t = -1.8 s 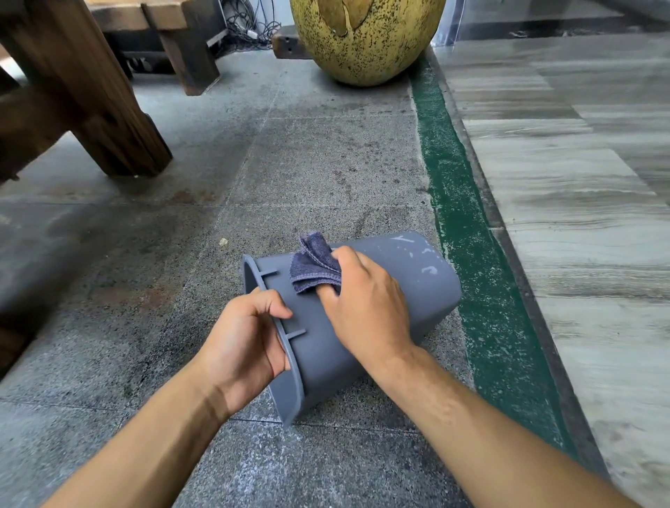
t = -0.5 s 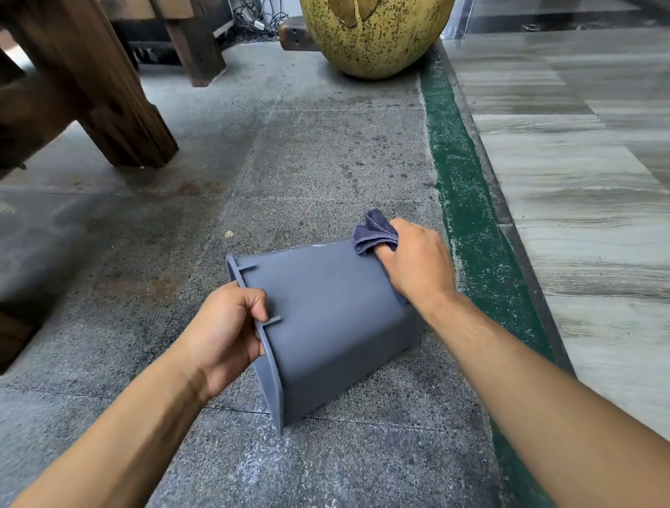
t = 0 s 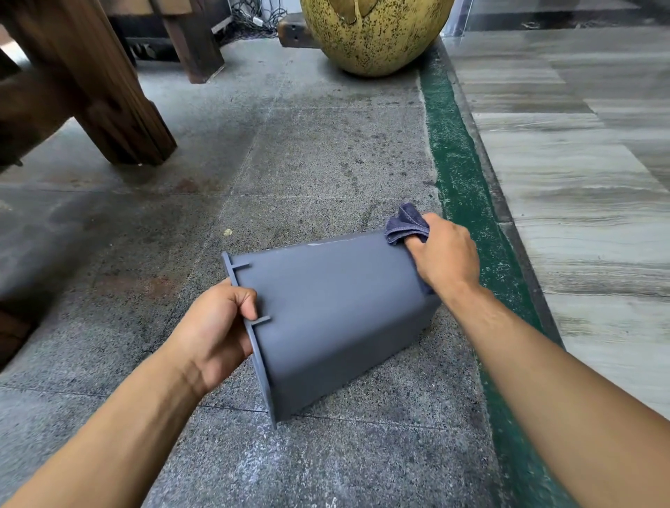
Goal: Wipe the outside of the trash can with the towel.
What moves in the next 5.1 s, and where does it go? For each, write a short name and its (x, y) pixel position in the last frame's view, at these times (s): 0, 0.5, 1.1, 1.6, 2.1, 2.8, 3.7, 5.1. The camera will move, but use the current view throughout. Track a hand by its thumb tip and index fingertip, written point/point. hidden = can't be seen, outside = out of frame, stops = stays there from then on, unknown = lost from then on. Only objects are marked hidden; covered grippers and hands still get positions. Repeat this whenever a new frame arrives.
gray plastic trash can: (327, 314) (346, 346) (314, 341) (328, 346) (324, 349) (317, 344) (299, 317) (319, 339)
dark purple towel: (407, 226) (474, 251) (357, 230) (280, 266) (313, 259) (344, 249) (387, 254) (284, 319)
left hand: (256, 324)/(282, 279) (229, 257)/(290, 292) (276, 286)/(309, 272) (253, 256)/(309, 260) (240, 254)/(302, 271) (229, 250)/(293, 274) (224, 261)/(269, 271) (239, 279)/(303, 282)
right hand: (415, 234)/(421, 233) (479, 252)/(481, 255) (359, 236)/(365, 244) (288, 287)/(297, 257) (313, 275)/(326, 252) (348, 261)/(359, 243) (387, 264)/(396, 259) (277, 290)/(287, 307)

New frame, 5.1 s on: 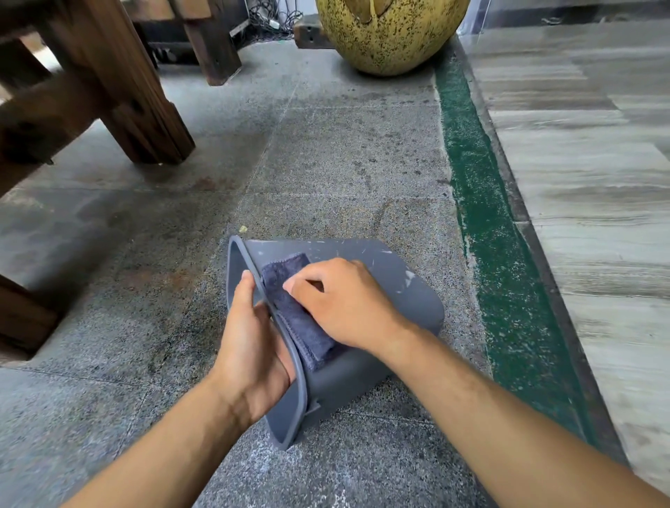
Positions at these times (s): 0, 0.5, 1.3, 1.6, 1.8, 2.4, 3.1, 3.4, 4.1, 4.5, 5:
gray plastic trash can: (330, 330) (329, 322) (320, 324) (314, 320) (314, 318) (319, 316) (317, 327) (320, 334) (349, 351) (350, 356) (362, 372)
dark purple towel: (296, 309) (284, 283) (309, 298) (330, 293) (346, 294) (390, 280) (431, 277) (324, 301) (286, 272) (292, 251) (318, 286)
left hand: (253, 269)/(316, 275) (253, 266)/(316, 276) (245, 271)/(304, 285) (238, 271)/(296, 290) (257, 284)/(290, 288) (250, 295)/(278, 297) (234, 273)/(285, 284) (227, 262)/(294, 271) (252, 268)/(318, 272) (241, 266)/(316, 284) (259, 257)/(311, 273)
right hand: (290, 281)/(299, 298) (285, 297)/(284, 267) (306, 291)/(301, 266) (325, 286)/(320, 264) (340, 284)/(336, 263) (379, 278)/(375, 259) (421, 265)/(424, 248) (314, 285)/(318, 259) (285, 279)/(293, 251) (295, 250)/(302, 227) (314, 272)/(317, 248)

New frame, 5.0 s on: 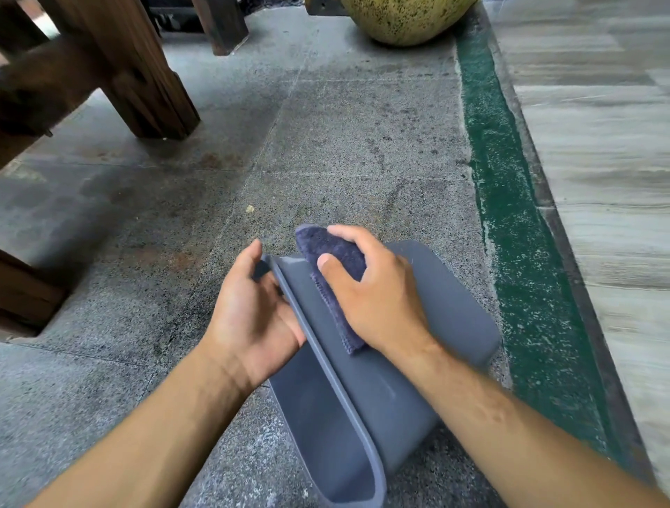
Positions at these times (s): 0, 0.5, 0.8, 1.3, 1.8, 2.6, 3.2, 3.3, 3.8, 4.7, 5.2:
gray plastic trash can: (377, 367) (371, 362) (374, 353) (367, 338) (353, 340) (366, 326) (373, 337) (372, 335) (375, 330) (358, 325) (362, 319)
dark purple towel: (332, 272) (316, 307) (300, 315) (324, 255) (413, 239) (486, 237) (300, 241) (299, 242) (311, 247) (372, 234) (461, 224)
left hand: (267, 239)/(323, 258) (255, 240)/(318, 264) (244, 241)/(307, 261) (279, 249)/(311, 260) (264, 252)/(298, 271) (282, 246)/(319, 272) (242, 223)/(325, 228) (247, 225)/(325, 229) (261, 234)/(332, 241) (301, 263)/(317, 265) (295, 254)/(310, 260)
right hand: (328, 258)/(330, 231) (309, 325)/(307, 281) (304, 327)/(296, 288) (327, 264)/(332, 239) (407, 247)/(416, 226) (490, 223)/(499, 206) (294, 245)/(297, 212) (291, 251)/(294, 217) (310, 253)/(316, 237) (377, 233)/(375, 218) (468, 218)/(468, 203)

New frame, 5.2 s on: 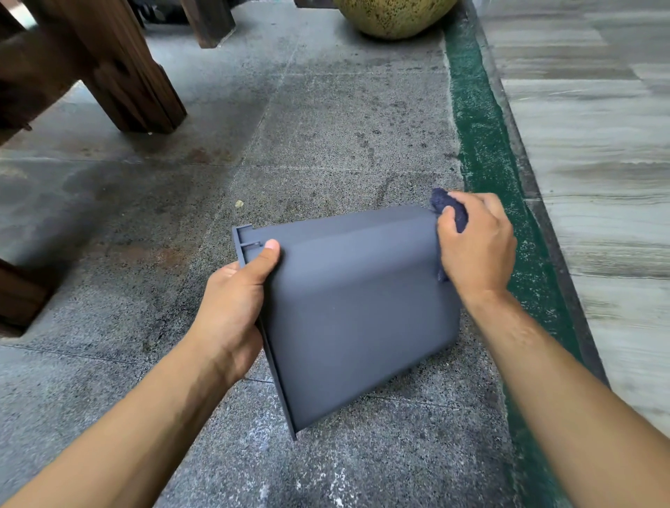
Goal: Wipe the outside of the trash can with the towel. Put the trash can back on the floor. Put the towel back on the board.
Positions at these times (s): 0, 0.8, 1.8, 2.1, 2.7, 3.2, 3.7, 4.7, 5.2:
gray plastic trash can: (351, 309) (306, 311) (194, 275) (180, 281) (166, 260) stops
dark purple towel: (448, 215) (381, 252) (277, 194) (259, 201) (335, 278) hidden hidden hidden hidden
left hand: (282, 245)/(297, 252) (225, 110)/(285, 155) (104, 341)/(141, 314) (79, 322)/(123, 312) (140, 399)/(182, 401) unknown
right hand: (455, 208)/(454, 193) (345, 254)/(355, 251) (221, 203)/(234, 201) (193, 212)/(217, 210) (326, 254)/(325, 261) unknown

